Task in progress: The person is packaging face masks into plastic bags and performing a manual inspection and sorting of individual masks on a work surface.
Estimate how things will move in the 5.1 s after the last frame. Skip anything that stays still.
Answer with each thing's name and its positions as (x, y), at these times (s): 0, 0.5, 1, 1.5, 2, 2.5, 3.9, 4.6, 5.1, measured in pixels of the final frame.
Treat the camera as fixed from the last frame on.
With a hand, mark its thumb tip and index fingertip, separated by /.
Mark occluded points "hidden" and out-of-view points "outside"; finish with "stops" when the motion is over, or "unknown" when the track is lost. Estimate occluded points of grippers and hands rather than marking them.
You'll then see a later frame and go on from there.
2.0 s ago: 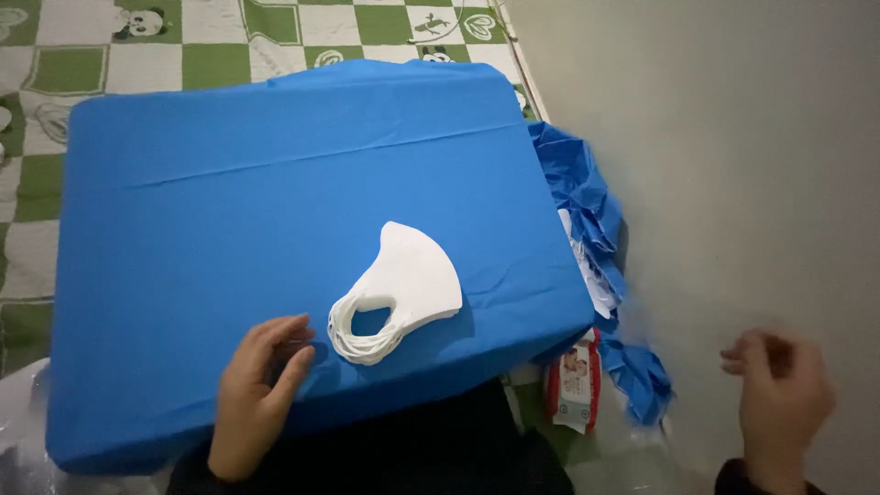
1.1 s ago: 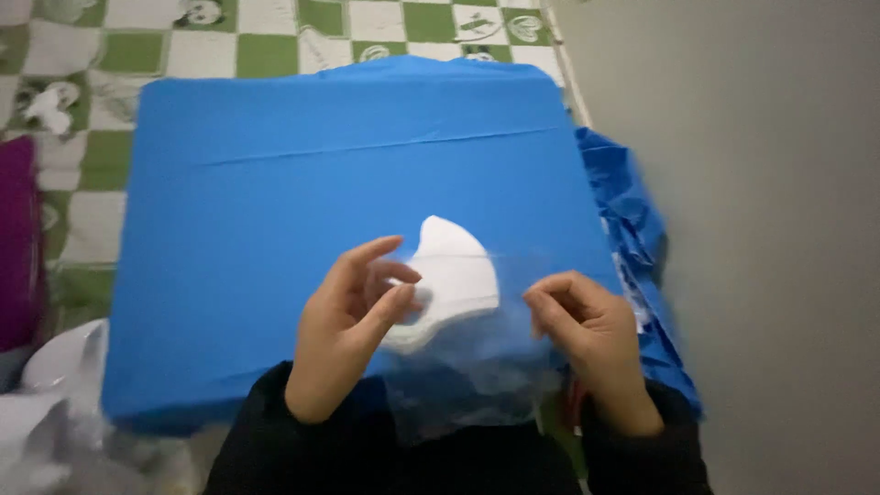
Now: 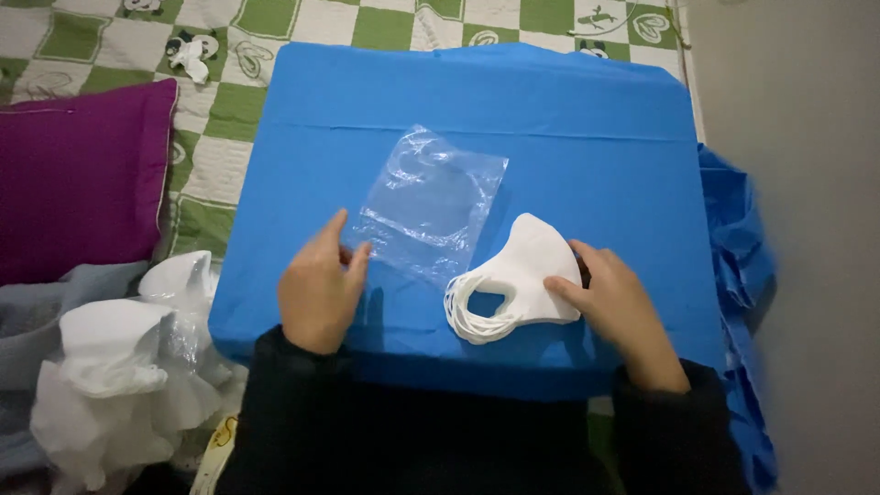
stack of white face masks: (523, 279) (520, 281) (477, 290) (478, 287) (468, 278) (453, 283) (485, 264) (480, 257) (475, 254)
clear plastic bag: (430, 206) (429, 190) (469, 187) (487, 191) (466, 190) (453, 202) (459, 212) stops
left hand: (365, 249)/(341, 212) (391, 195)/(409, 177) (454, 229)/(459, 223) (473, 245)/(488, 237) (461, 260)/(395, 202) (443, 266)/(424, 233) (434, 286)/(427, 247) (440, 301)/(440, 261) (439, 295)/(448, 270)
right hand: (545, 277)/(574, 247) (542, 287)/(559, 268) (507, 286)/(497, 244) (494, 278)/(486, 243) (497, 267)/(490, 241) (496, 315)/(452, 265) (505, 264)/(477, 237) (491, 260)/(463, 229) (487, 262)/(456, 224)

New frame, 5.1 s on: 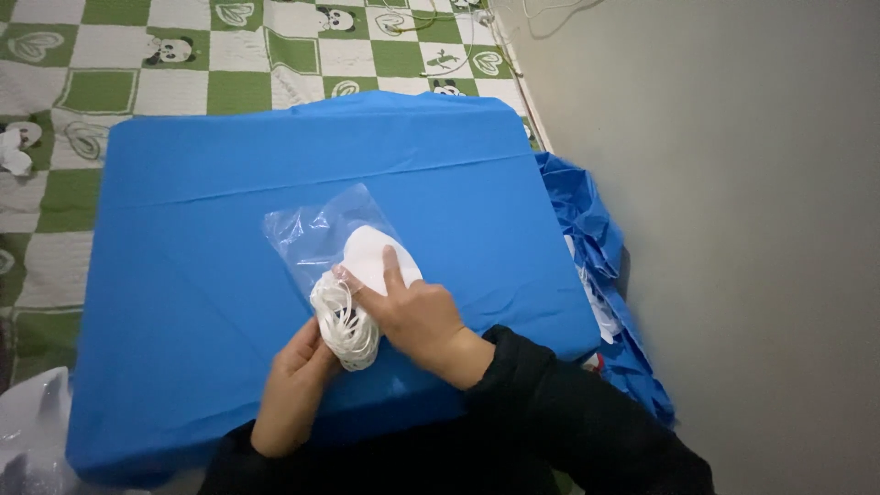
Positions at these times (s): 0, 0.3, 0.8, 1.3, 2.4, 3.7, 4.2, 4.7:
stack of white face masks: (362, 289) (358, 282) (334, 266) (332, 273) (337, 267) stops
clear plastic bag: (335, 256) (332, 260) (325, 266) (332, 280) stops
left hand: (336, 337)/(344, 310) (342, 343)/(349, 317) (353, 355)/(367, 331) (357, 364)/(371, 347) (330, 337)/(320, 320) (342, 326)/(337, 298) (359, 347)/(299, 307) (318, 333)/(323, 297)
right hand: (378, 292)/(336, 264) (372, 285)/(338, 250) (361, 287)/(365, 281) (346, 290)/(294, 265) (408, 340)/(399, 307) (360, 325)/(340, 283) (365, 325)/(353, 286) (380, 340)/(363, 317)

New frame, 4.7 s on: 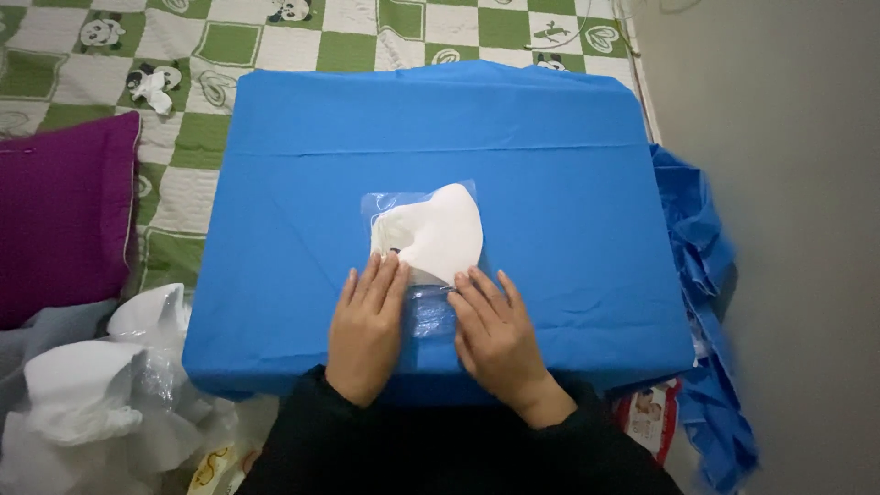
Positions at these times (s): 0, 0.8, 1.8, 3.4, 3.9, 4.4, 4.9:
stack of white face masks: (428, 237) (427, 239) (425, 243) (404, 278) hidden hidden hidden
clear plastic bag: (425, 254) (425, 254) (421, 242) (401, 279) hidden hidden hidden
left hand: (399, 299)/(409, 265) (400, 313)/(414, 284) (388, 298)/(373, 299) (380, 337)/(359, 277) unknown
right hand: (459, 316)/(447, 290) (478, 359)/(474, 308) (479, 268)/(478, 272) (477, 284)/(465, 249) (484, 284)/(470, 257) (494, 297)/(481, 272) (768, 352)/(771, 337)

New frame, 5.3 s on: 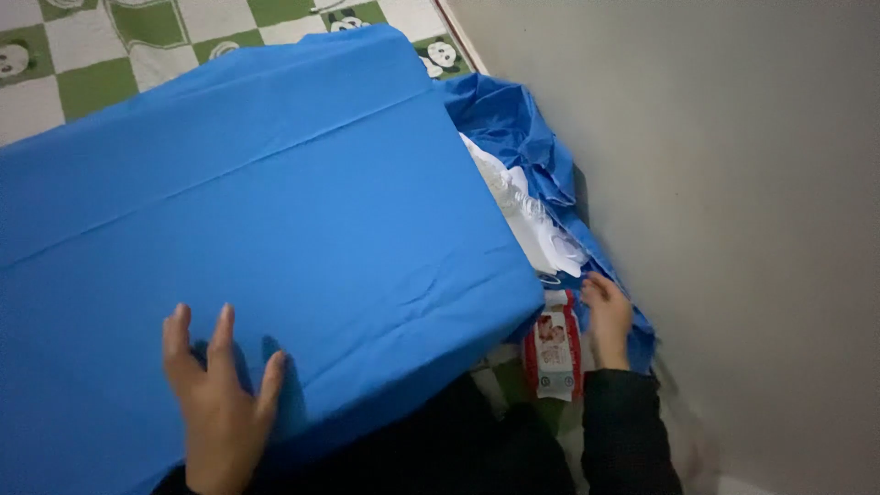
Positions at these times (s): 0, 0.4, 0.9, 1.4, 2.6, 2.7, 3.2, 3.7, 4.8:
thick stack of white face masks: (550, 247) (550, 247) (478, 207) (461, 199) (444, 181) (444, 170) (425, 186) outside (400, 342)
left hand: (281, 359)/(227, 311) (245, 367)/(207, 330) (190, 382)/(153, 354) (169, 385)/(133, 360) (162, 390)/(127, 364) (160, 391)/(124, 365) (182, 382)/(114, 346) (318, 334)/(319, 256) (427, 346)/(416, 278)
right hand: (589, 289)/(591, 274) (551, 260)/(548, 249) (511, 234)/(519, 232) (508, 227)/(508, 224) (468, 208)/(472, 191) (473, 200)/(480, 182) (492, 211)/(508, 156) (447, 403)/(438, 397) (434, 343)/(470, 274)

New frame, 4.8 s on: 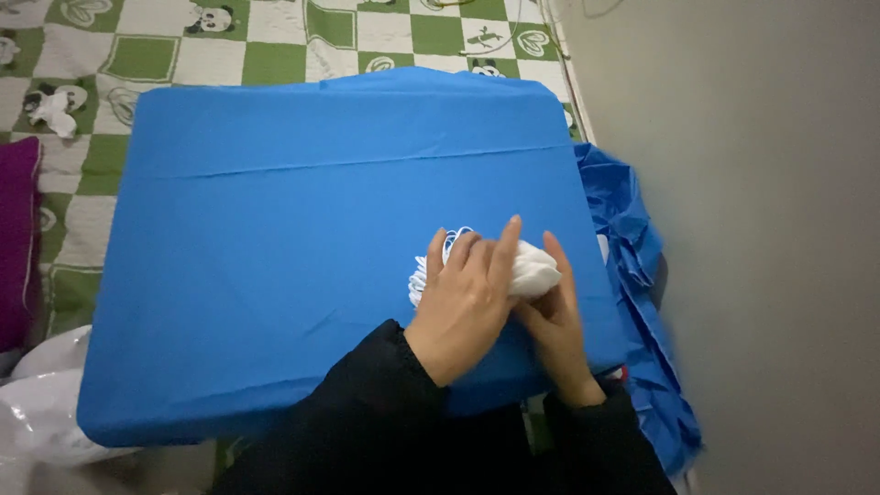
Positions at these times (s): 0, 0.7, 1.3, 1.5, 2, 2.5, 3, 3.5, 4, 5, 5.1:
thick stack of white face masks: (502, 269) (527, 242) (566, 212) (572, 207) (549, 208) stops
single white face mask: hidden hidden hidden hidden (460, 239) (400, 241) (402, 247) (404, 254) (404, 254) (404, 254) hidden
single white face mask: hidden hidden hidden hidden hidden hidden hidden hidden (585, 188) (426, 232) (424, 238)
left hand: (506, 298)/(518, 221) (466, 303)/(444, 230) (347, 279)/(342, 244) (351, 269)/(351, 240) (368, 282)/(350, 215) (347, 259)/(354, 237) (356, 263)/(350, 243) (358, 261)/(351, 239) (358, 261)/(350, 239) (363, 259)/(358, 228) (363, 260)/(364, 233)
right hand: (511, 299)/(558, 241) (548, 249)/(574, 192) (577, 214)/(605, 180) (583, 205)/(614, 176) (529, 233)/(529, 214) (454, 230)/(450, 215) (471, 241)/(466, 224) (603, 212)/(633, 183) (600, 215)/(621, 185) (470, 248)/(471, 209) (471, 248)/(471, 212)

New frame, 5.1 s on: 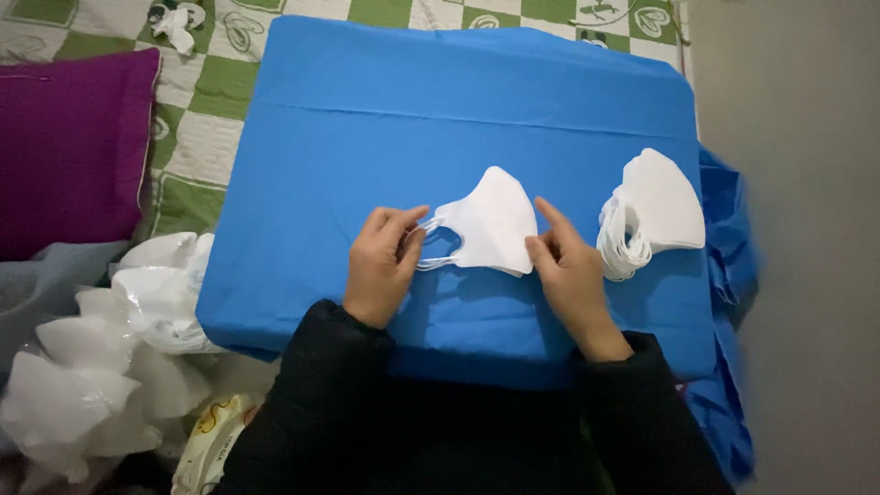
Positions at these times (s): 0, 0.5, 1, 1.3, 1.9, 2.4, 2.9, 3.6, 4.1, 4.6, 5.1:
single white face mask: hidden hidden hidden hidden (659, 192) (628, 200) (656, 217) (655, 205) (653, 202) (642, 224) (491, 223)
left hand: (423, 236)/(430, 209) (421, 240)/(430, 221) (420, 235)/(424, 218) (423, 238)/(422, 217) (422, 237)/(421, 216) (442, 243)/(437, 212) (443, 249)/(433, 207) (433, 240)/(428, 209) (434, 241)/(429, 207) (443, 251)/(434, 209) (423, 239)/(424, 208)
right hand: (534, 240)/(540, 202) (525, 246)/(521, 215) (599, 239)/(608, 211) (672, 224)/(712, 196) (669, 229)/(708, 199) (678, 235)/(693, 228) (703, 218)/(711, 196) (680, 220)/(704, 205) (679, 221)/(698, 193) (692, 233)/(705, 230) (537, 231)/(540, 201)

